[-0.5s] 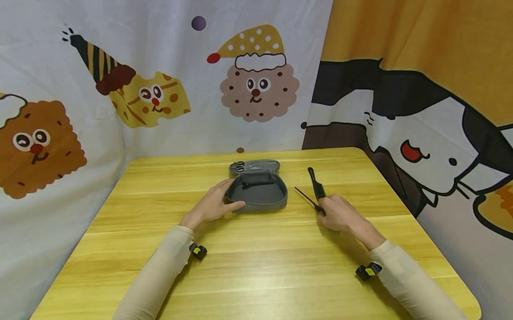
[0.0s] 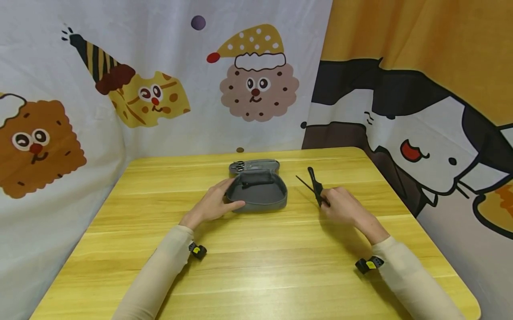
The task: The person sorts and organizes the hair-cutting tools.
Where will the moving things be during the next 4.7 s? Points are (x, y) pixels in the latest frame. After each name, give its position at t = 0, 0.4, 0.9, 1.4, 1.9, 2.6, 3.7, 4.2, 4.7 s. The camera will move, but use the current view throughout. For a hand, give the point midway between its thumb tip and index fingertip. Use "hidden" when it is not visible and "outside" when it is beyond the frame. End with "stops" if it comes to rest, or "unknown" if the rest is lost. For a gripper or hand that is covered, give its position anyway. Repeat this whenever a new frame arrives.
black rat-tail comb: (320, 196) (313, 179) (287, 171) (275, 171) (274, 171) (272, 174) (265, 185) stops
right hand: (325, 206) (317, 186) (295, 176) (283, 176) (283, 178) (284, 179) (275, 190) stops

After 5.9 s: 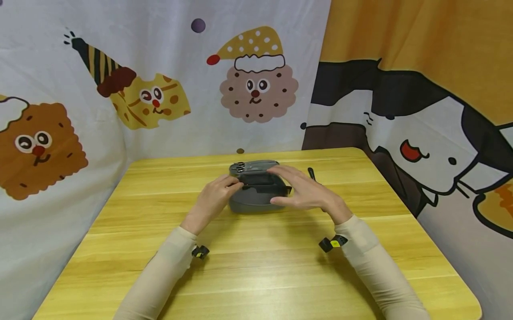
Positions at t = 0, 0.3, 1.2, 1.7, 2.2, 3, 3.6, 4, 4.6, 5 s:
black rat-tail comb: (261, 187) (252, 182) (249, 183) (249, 183) (252, 184) (255, 185) stops
right hand: (270, 186) (274, 184) (281, 187) stops

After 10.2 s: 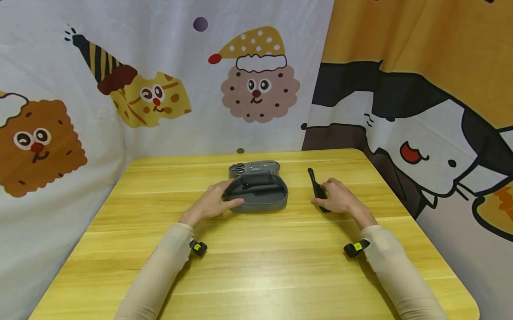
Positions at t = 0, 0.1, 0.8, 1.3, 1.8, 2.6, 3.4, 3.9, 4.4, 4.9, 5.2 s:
black comb with rounded handle: (318, 189) (318, 190) (319, 186) (319, 183) (320, 176) (298, 164) (282, 176) (276, 180) (274, 184) (268, 189) (264, 193)
right hand: (318, 194) (318, 194) (322, 194) (327, 190) (326, 185) (297, 175) (284, 181) (284, 181) (284, 184) (280, 188) (278, 190)

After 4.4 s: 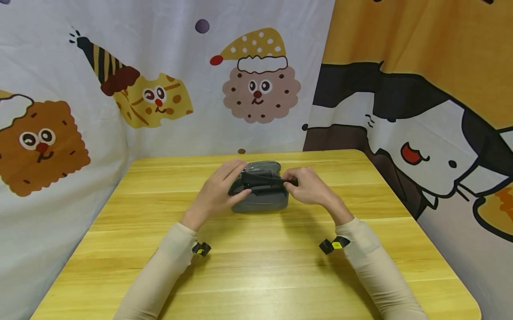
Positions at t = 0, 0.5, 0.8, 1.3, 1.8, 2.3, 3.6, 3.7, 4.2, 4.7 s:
black comb with rounded handle: (269, 180) (267, 185) (265, 187) (264, 189) (264, 189) (260, 189) (250, 180) (250, 179) (251, 182) (255, 184)
left hand: (250, 178) (259, 188) (258, 190) (255, 190) (254, 189) (248, 186) (228, 182) (228, 183) (229, 187) (233, 190)
right hand: (284, 184) (281, 189) (278, 191) (277, 192) (276, 192) (269, 189) (283, 185) (284, 185) (284, 189) (282, 190)

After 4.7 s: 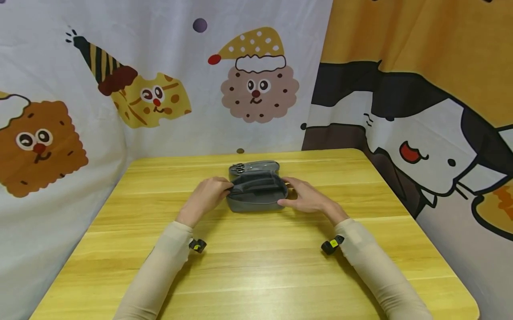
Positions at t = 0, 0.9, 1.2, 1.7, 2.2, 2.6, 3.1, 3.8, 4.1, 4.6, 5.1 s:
black comb with rounded handle: (253, 184) (257, 193) stops
left hand: (232, 190) (239, 194) (243, 196) (244, 196) (245, 197) (245, 197) (246, 196) (248, 198) (252, 192) (239, 165) (230, 160)

